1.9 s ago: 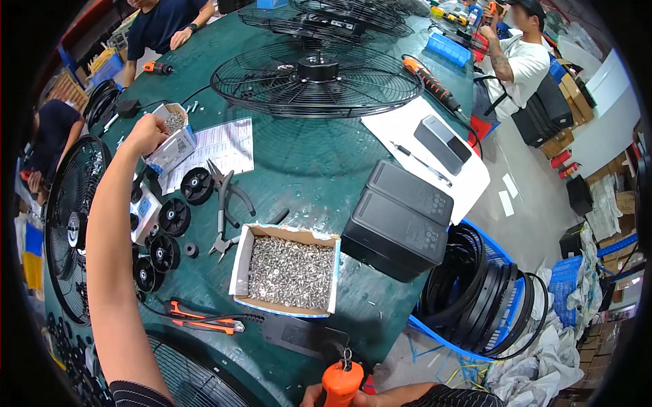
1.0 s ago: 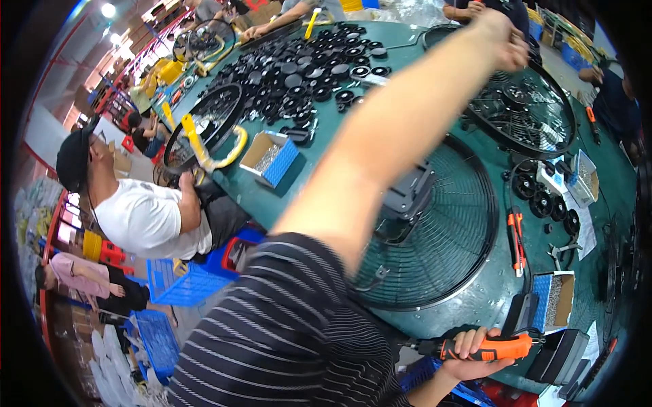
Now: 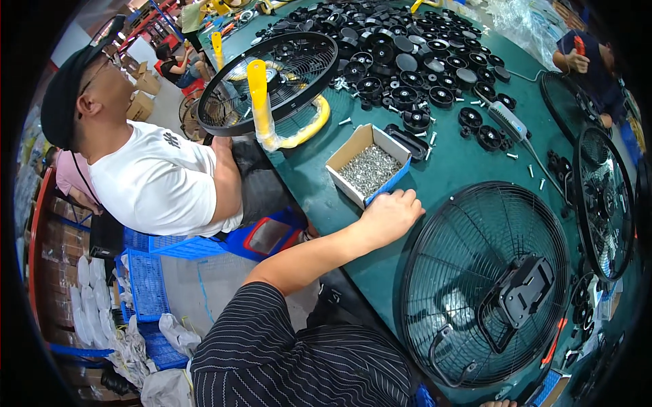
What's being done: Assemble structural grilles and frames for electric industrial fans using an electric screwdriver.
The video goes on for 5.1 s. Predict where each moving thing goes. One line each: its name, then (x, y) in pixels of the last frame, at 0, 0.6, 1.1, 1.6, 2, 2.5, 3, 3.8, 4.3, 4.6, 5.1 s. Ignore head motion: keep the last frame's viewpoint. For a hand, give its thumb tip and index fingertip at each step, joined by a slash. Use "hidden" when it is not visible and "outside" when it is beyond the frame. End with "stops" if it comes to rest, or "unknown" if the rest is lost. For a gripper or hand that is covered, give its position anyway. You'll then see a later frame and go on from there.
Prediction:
small silver screw: hidden hidden hidden hidden hidden (363, 263) (400, 371) (399, 374) hidden hidden hidden
left hand: (420, 214)/(409, 212) (411, 218)/(404, 214) (367, 231)/(372, 221) (374, 219)/(375, 216) (366, 208)/(366, 203) (356, 263)/(359, 261) (395, 369)/(400, 367) (392, 373)/(396, 369) (384, 336)/(385, 334) (381, 367)/(389, 369) (397, 202)/(406, 193)
right hand: outside/(515, 405) outside/(517, 404) outside/(516, 403) outside/(520, 401) outside/(525, 395) unknown

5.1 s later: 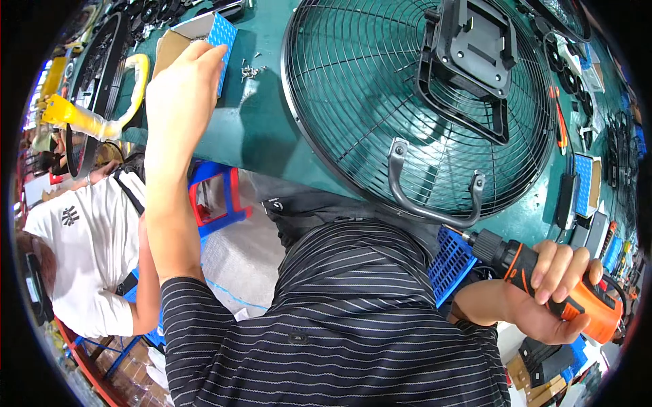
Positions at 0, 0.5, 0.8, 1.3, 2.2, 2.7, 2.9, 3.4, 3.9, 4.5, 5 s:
orange and black electric screwdriver: (542, 280) (538, 272) (543, 282) (517, 296) (482, 317) (466, 283) (454, 280) (449, 278) (517, 292) (541, 299) (564, 297)
small silver screw: hidden hidden (237, 102) (391, 251) (406, 217) (392, 197) (382, 194) (380, 197) hidden hidden hidden
left hand: (223, 61)/(227, 46) (242, 79)/(234, 79) (238, 112)/(237, 104) (379, 252)/(381, 245) (390, 229)/(364, 225) (392, 215)/(361, 201) (384, 220)/(357, 188) (385, 219)/(360, 188) (225, 74)/(222, 60) (190, 70)/(191, 69) (197, 56)/(197, 49)
right hand: (576, 330)/(591, 275) (579, 316)/(588, 255) (586, 327)/(600, 270) (567, 355)/(587, 301) (469, 395)/(509, 363) (436, 383)/(503, 331) outside/(485, 315) (418, 372)/(469, 321) (523, 396)/(572, 334) (537, 384)/(579, 318) (559, 338)/(584, 274)

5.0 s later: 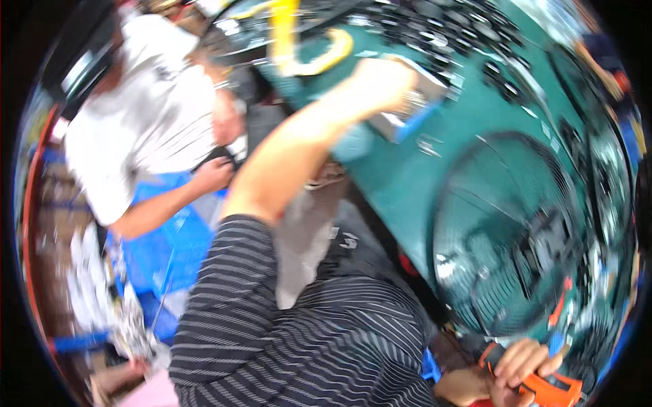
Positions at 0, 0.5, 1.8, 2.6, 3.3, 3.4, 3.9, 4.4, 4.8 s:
orange and black electric screwdriver: (530, 379) (504, 344) (521, 321) (497, 200) (484, 208) (482, 210) (484, 211) (484, 201) (474, 183)
small silver screw: hidden (440, 252) (408, 310) (439, 202) (436, 203) stops
left hand: (396, 95)/(398, 89) (429, 266)/(422, 253) (411, 302)/(409, 294) (429, 218)/(414, 189) stops
right hand: (522, 398)/(542, 371) (551, 398)/(573, 352) (568, 357)/(579, 306) (520, 209)/(537, 163) (507, 208)/(520, 152) (499, 213)/(515, 158) (491, 217)/(509, 168) (511, 177)/(505, 189) (453, 218)/(477, 175)

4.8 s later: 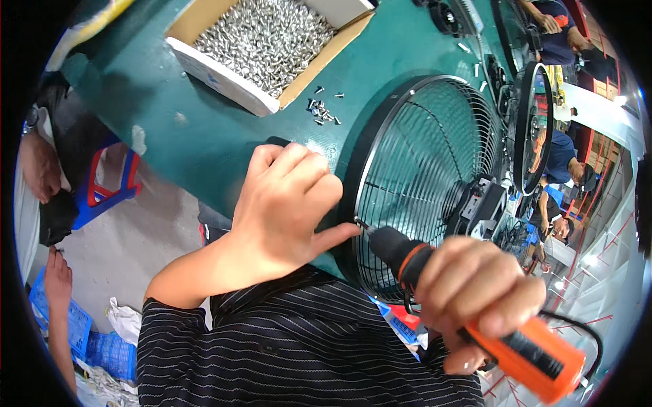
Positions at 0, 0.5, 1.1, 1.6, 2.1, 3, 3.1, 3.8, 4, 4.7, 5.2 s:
orange and black electric screwdriver: (469, 305) (508, 337) (431, 300) (427, 289) (431, 296) (438, 298) (439, 298) (434, 297) (433, 297) (441, 299) (449, 314)
black fan grille with handle and motor mount: (426, 188) (426, 188) (504, 241) (545, 229) (623, 111) hidden hidden hidden hidden hidden hidden
black fan grille with rim and motor mount: (534, 128) (534, 128) (534, 128) (534, 128) (534, 128) (534, 128) (534, 128) (540, 128) (555, 120) outside outside
left hand: (347, 233)/(323, 206) (381, 328)/(406, 314) (555, 329)/(558, 313) (589, 289)/(589, 269) unknown
right hand: (439, 366)/(485, 326) (529, 355)/(539, 337) (453, 306)/(454, 298) (448, 296)/(450, 288) (447, 301)/(448, 291) (446, 305)/(445, 294) (446, 305)/(445, 293) (443, 303)/(445, 293) (444, 303)/(445, 292) (450, 306)/(450, 294) (464, 320)/(460, 306)

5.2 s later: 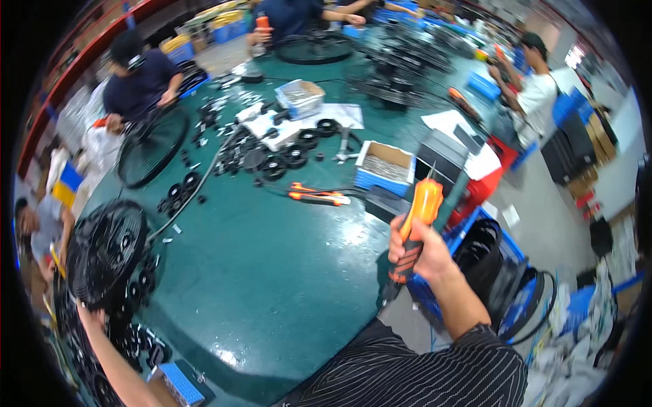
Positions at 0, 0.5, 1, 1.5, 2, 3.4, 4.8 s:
orange and black electric screwdriver: (413, 239) (371, 234) (368, 225) (373, 229) stops
black fan frame ring: hidden hidden hidden hidden (521, 299) (449, 110) (269, 304)
left hand: (79, 291)/(88, 285) (181, 349)/(164, 328) (289, 357)/(275, 350) (287, 356)/(272, 345) (279, 353)/(253, 341) (260, 377)/(234, 369) (244, 383)/(209, 377)
right hand: (420, 220)/(400, 224) (360, 250)/(377, 227) (376, 233)/(376, 208) (410, 255)/(415, 232) (508, 278)/(518, 280) (518, 243)/(541, 219) (343, 280)/(347, 257)

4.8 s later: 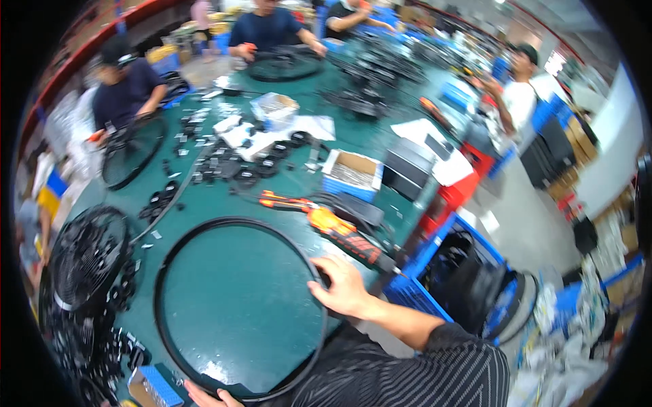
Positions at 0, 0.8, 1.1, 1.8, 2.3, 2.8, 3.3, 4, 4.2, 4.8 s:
black fan frame ring: (241, 308) (218, 337) (212, 335) (208, 341) (208, 339) (208, 339) (227, 326) (232, 315) (226, 307) (217, 305)
left hand: (220, 388)/(186, 381) (191, 391)/(189, 375) (187, 388)/(180, 370) outside/(171, 377) outside/(170, 381) outside/(172, 382) (194, 389)/(182, 372) (198, 388)/(177, 372) (199, 389)/(175, 373) (202, 389)/(174, 376)
right hand: (313, 284)/(316, 262) (318, 257)/(316, 243) (316, 257)/(316, 244) (316, 253)/(316, 242) (319, 254)/(315, 241) (317, 256)/(313, 243) (315, 256)/(310, 250) stops

